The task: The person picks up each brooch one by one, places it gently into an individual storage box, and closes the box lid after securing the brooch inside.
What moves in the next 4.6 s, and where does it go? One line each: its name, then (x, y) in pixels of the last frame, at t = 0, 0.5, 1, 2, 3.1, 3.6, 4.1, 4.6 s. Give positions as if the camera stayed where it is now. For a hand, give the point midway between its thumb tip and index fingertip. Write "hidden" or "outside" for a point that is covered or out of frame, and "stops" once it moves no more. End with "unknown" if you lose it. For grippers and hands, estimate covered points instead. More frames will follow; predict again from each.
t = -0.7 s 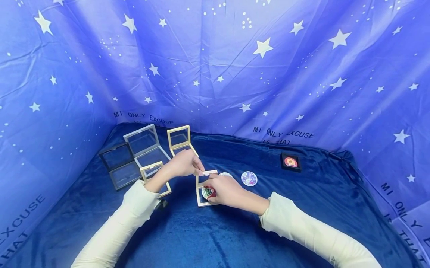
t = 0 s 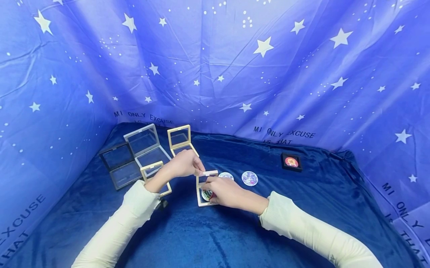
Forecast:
right hand: (210, 197) (210, 198) (212, 198) (212, 199) (220, 170) (220, 174) stops

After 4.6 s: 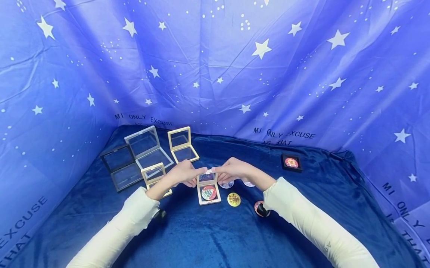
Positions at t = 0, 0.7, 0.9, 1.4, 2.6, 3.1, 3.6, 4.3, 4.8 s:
left hand: (207, 177) (207, 179) (207, 180) (208, 179) (207, 186) (207, 187) (207, 191) (207, 194) (206, 195)
right hand: (220, 175) (220, 177) (220, 177) (221, 175) (221, 185) (220, 187) (220, 189) (221, 192) (220, 193)

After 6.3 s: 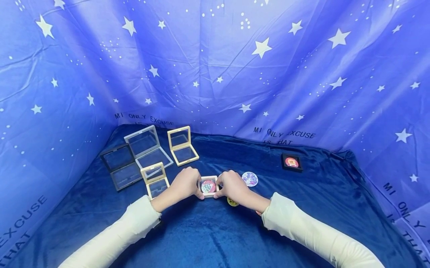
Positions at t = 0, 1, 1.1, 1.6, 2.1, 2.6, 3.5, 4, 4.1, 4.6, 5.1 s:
pale pink display box: (209, 187) (209, 187) (209, 187) (208, 187) (208, 186) (208, 186) (207, 187) (207, 185) (208, 185) (217, 173) (241, 153)
red, green and white round brooch: (209, 187) (208, 187) (208, 187) (208, 187) (208, 186) (208, 186) (207, 187) (207, 185) (208, 185) (217, 173) (241, 153)
small yellow display box: (156, 180) (156, 180) (156, 180) (156, 180) (156, 180) (156, 180) (156, 182) (156, 182) (157, 182) (169, 180) (183, 179)
left hand: (206, 195) (207, 193) (207, 192) (197, 169) (174, 160) (163, 164) (160, 167) (162, 166) (163, 166) (174, 164) (189, 163)
right hand: (221, 196) (219, 190) (218, 186) (221, 182) (220, 183) (220, 184) (220, 184) (220, 184) (220, 182) (231, 171) (255, 153)

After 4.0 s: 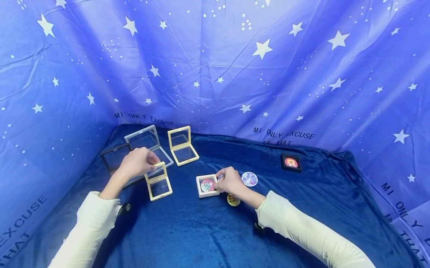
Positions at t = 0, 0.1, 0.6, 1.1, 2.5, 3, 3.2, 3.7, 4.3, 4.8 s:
pale pink display box: (208, 185) (208, 185) (218, 172) (241, 153) (268, 153) (267, 155) stops
red, green and white round brooch: (208, 185) (208, 185) (218, 172) (241, 153) (268, 152) (267, 155) stops
small yellow display box: (157, 182) (158, 181) (170, 179) (184, 179) (202, 178) (204, 179) stops
left hand: (162, 166) (163, 166) (174, 163) (189, 163) (210, 163) (211, 164) stops
right hand: (220, 183) (221, 182) (231, 171) (255, 153) (282, 152) (281, 156) stops

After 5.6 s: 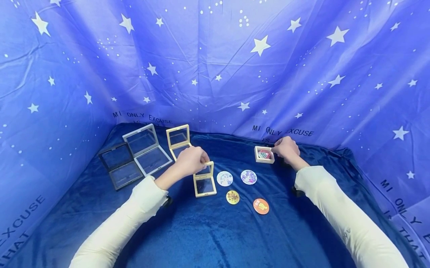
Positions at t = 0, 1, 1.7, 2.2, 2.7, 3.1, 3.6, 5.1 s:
orange round brooch: (261, 206) (261, 206) (261, 206) (260, 206) (260, 207) (260, 207) (258, 205) (255, 200)
right hand: (280, 149) (254, 170) (256, 198) (263, 212) (263, 214) (263, 212) (263, 210) (258, 204)

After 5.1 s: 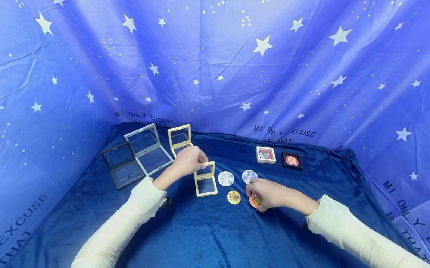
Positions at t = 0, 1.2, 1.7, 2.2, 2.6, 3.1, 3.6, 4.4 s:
orange round brooch: (256, 200) (227, 178) (216, 181) (209, 182) (207, 182) (206, 183) stops
right hand: (259, 205) (227, 179) (215, 182) (209, 184) (207, 185) stops

